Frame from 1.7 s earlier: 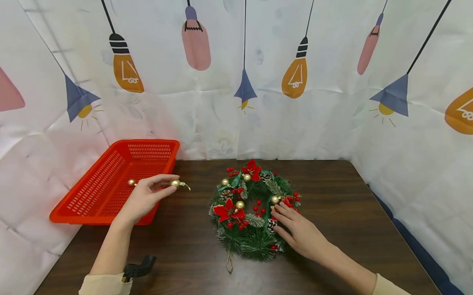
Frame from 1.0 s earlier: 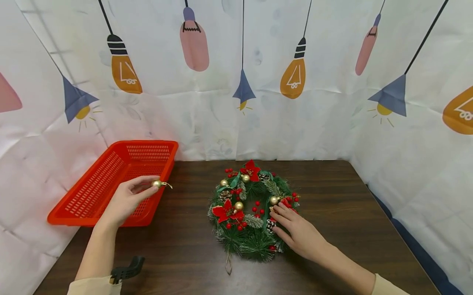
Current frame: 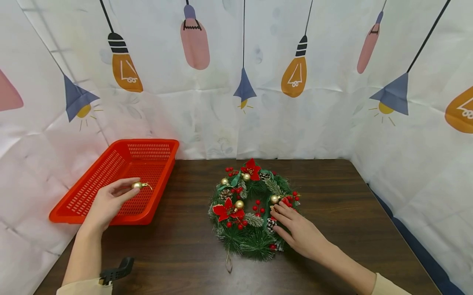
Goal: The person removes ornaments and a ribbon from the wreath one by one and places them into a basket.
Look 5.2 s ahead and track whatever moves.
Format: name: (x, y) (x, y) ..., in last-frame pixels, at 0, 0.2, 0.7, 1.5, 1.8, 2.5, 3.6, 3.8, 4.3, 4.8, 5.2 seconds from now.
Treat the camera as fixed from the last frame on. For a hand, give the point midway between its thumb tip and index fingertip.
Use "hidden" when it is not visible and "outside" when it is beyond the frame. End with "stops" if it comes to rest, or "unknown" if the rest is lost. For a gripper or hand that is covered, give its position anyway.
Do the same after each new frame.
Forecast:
left hand: (128, 186) (125, 186) (125, 184) (143, 182) (151, 181) (172, 184) (201, 190) (206, 191) (218, 194) (226, 196) (232, 199)

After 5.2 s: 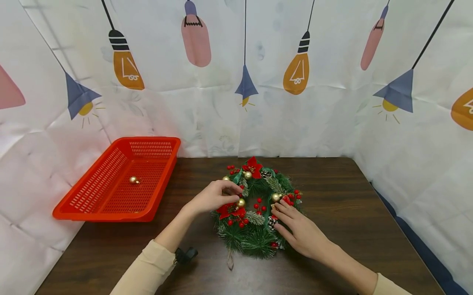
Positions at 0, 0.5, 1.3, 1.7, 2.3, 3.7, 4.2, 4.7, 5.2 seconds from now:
gold ball ornament: (241, 202) (241, 202) (241, 203) (241, 203) (241, 199) (243, 193) (244, 194) (246, 195) (251, 194)
left hand: (233, 197) (236, 200) (236, 205) (236, 206) (236, 201) (237, 196) (239, 196) (241, 197) (246, 198)

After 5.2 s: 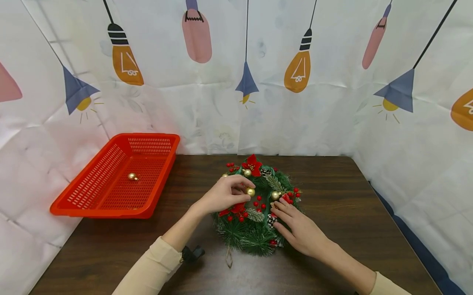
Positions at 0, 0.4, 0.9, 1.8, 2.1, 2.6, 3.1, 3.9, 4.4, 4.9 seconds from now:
gold ball ornament: (251, 192) (254, 195) (256, 191) (245, 182) (240, 181) (225, 176) (212, 171) (189, 165) (172, 163) (156, 163)
left hand: (246, 195) (249, 198) (251, 193) (240, 184) (233, 183) (219, 178) (205, 173) (182, 166) (165, 164) (146, 163)

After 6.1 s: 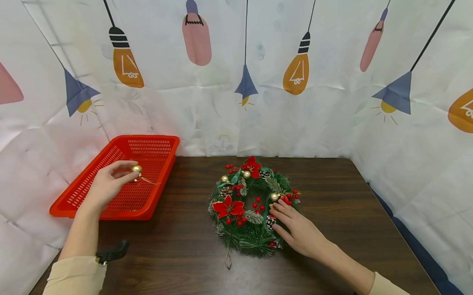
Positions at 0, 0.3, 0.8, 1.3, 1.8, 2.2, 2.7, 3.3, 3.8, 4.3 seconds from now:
small gold ball ornament: (224, 179) (224, 179) (224, 179) (224, 179) (217, 195) (211, 212) (214, 210) stops
green Christmas wreath with red flowers: (253, 207) (253, 207) (253, 207) (253, 208) (249, 221) (249, 228) (250, 217) stops
left hand: (126, 170) (121, 170) (122, 173) (128, 173) (139, 172) (151, 173) (174, 182) (190, 194) (198, 200) (203, 207)

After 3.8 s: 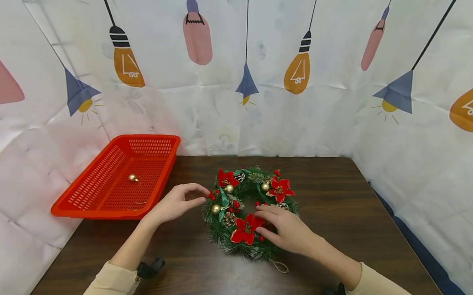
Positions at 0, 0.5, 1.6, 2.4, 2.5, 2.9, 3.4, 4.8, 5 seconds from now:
small gold ball ornament: (216, 209) (216, 209) (217, 211) (222, 207) (223, 207) (229, 204) (231, 202) (234, 202) (237, 200)
left hand: (199, 200) (204, 207) (212, 214) (217, 210) (218, 210) (223, 208) (226, 204) (230, 205) (233, 203)
right hand: (249, 225) (253, 231) (254, 231) (260, 226) (260, 225) stops

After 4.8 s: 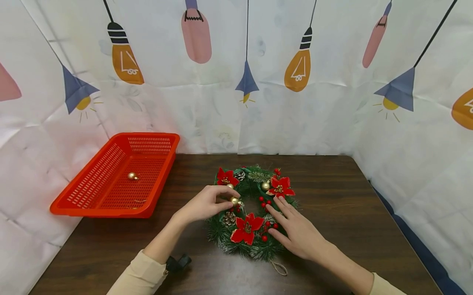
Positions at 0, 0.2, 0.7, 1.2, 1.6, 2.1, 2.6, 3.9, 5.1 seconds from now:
small gold ball ornament: (234, 200) (237, 198) (226, 191) (205, 185) (186, 180) (169, 175) (154, 175) (148, 186) hidden
left hand: (230, 203) (232, 201) (220, 193) (199, 187) (179, 182) (161, 177) (146, 175) (136, 174) (177, 172)

